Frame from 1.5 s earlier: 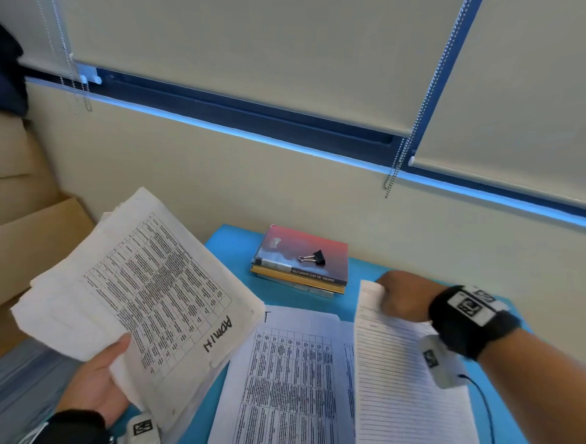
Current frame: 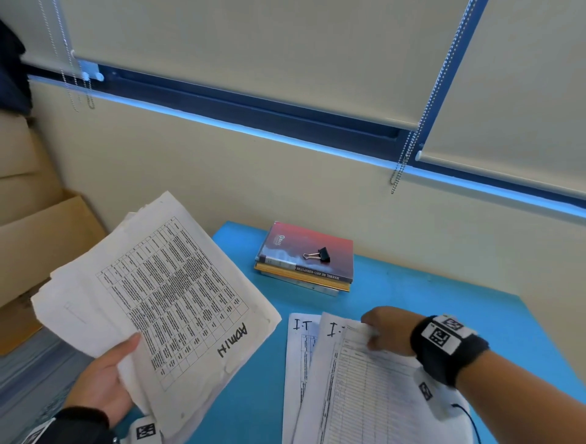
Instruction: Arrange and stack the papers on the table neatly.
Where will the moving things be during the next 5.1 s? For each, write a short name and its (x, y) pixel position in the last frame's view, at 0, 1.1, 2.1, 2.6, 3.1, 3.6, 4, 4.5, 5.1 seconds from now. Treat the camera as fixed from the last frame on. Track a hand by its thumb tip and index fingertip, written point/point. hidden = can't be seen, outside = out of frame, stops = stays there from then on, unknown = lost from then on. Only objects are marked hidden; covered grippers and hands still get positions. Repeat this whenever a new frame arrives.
papers marked ADMIN: (160, 302) (207, 294) hidden hidden hidden hidden hidden hidden hidden
stock card paper stack: (389, 398) (407, 412) (360, 342) (332, 311) (318, 274) (314, 310) (341, 272) (310, 299) (303, 319)
papers marked I.T: (311, 380) (321, 401) (287, 299) (237, 277) (216, 226) hidden hidden hidden hidden
left hand: (145, 336)/(156, 321) (177, 308)/(181, 289) (300, 319)/(285, 285) (259, 307)/(258, 284) (258, 297)/(266, 278) (263, 291)/(265, 270) (234, 303)/(194, 271) (239, 291)/(231, 269) (235, 313)/(232, 292)
right hand: (370, 339)/(367, 332) (401, 365)/(402, 346) (368, 239)/(388, 233) (420, 240)/(449, 225) (368, 267)/(365, 254) (361, 285)/(361, 262) (400, 273)/(401, 255) (398, 318)/(397, 299) (390, 336)/(382, 304)

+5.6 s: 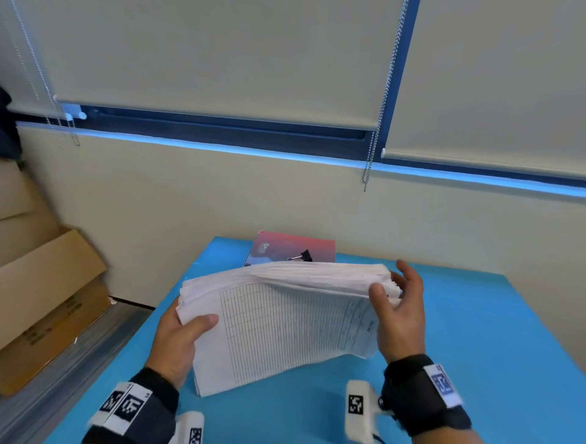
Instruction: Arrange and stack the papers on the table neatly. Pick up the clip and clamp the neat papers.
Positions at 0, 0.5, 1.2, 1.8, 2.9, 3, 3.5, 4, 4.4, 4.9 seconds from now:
stock card paper stack: (284, 322) (276, 327) (279, 333) (288, 347) (277, 300) (274, 301) (277, 348) (278, 378) (280, 359) (280, 359)
left hand: (214, 318)/(213, 292) (223, 329)/(221, 301) (212, 329)/(216, 299) (303, 290)/(295, 296) (232, 310)/(233, 289) (228, 312)/(228, 290) (229, 344)/(219, 345) (233, 375)/(222, 366) (307, 391)/(298, 340) (297, 377)/(295, 352)
right hand: (371, 288)/(394, 260) (287, 296)/(303, 242) (342, 295)/(341, 290) (328, 298)/(334, 281) (330, 299)/(323, 281) (331, 294)/(326, 278) (322, 325)/(315, 326) (331, 362)/(330, 366) (333, 325)/(341, 325) (306, 270)/(297, 255)

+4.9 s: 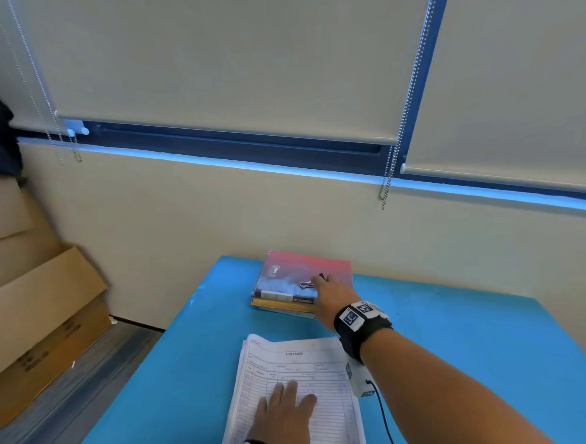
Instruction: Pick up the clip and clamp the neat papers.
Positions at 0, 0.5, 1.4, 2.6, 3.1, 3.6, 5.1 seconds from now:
stock card paper stack: (298, 398) (298, 398) (298, 398) (298, 398) (298, 398) (298, 398) (286, 403)
black binder clip: (318, 279) (320, 306) (325, 383) (300, 374) (306, 387) (299, 379) (306, 394)
left hand: (317, 428)/(313, 395) (325, 438)/(313, 401) (309, 367)/(311, 355) (297, 370)/(303, 399) (286, 379)/(302, 378) (294, 378)/(291, 371) (282, 341)/(286, 346)
right hand: (323, 298)/(312, 280) (322, 298)/(312, 290) (323, 367)/(328, 378) (284, 427)/(278, 401) (306, 391)/(320, 416) (293, 388)/(307, 385) (304, 396)/(313, 393)

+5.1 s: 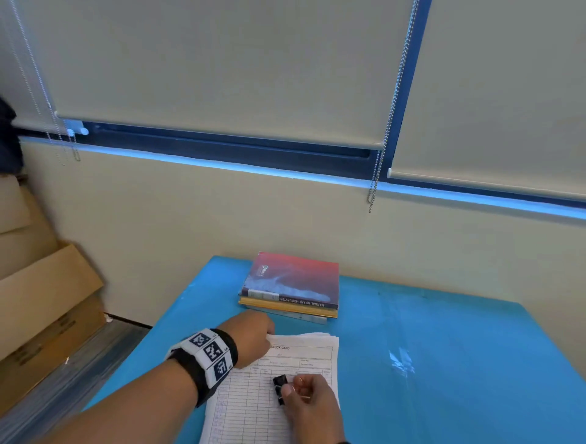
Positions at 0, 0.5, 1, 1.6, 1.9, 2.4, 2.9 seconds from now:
stock card paper stack: (266, 398) (264, 409) (258, 416) (257, 425) (257, 429) (255, 434) (265, 424)
black binder clip: (281, 388) (291, 344) (285, 346) (288, 350) (288, 357) (287, 363) (283, 357)
left hand: (264, 338)/(268, 343) (266, 339)/(269, 346) (271, 339)/(269, 349) (276, 341)/(271, 350) (272, 347)/(268, 356) (269, 350)/(270, 359) (261, 348)/(267, 345)
right hand: (282, 392)/(292, 389) (287, 368)/(290, 356) (283, 366)/(291, 358) (284, 358)/(283, 314) (288, 365)/(290, 364) (279, 375)/(285, 367) (317, 362)/(323, 363)

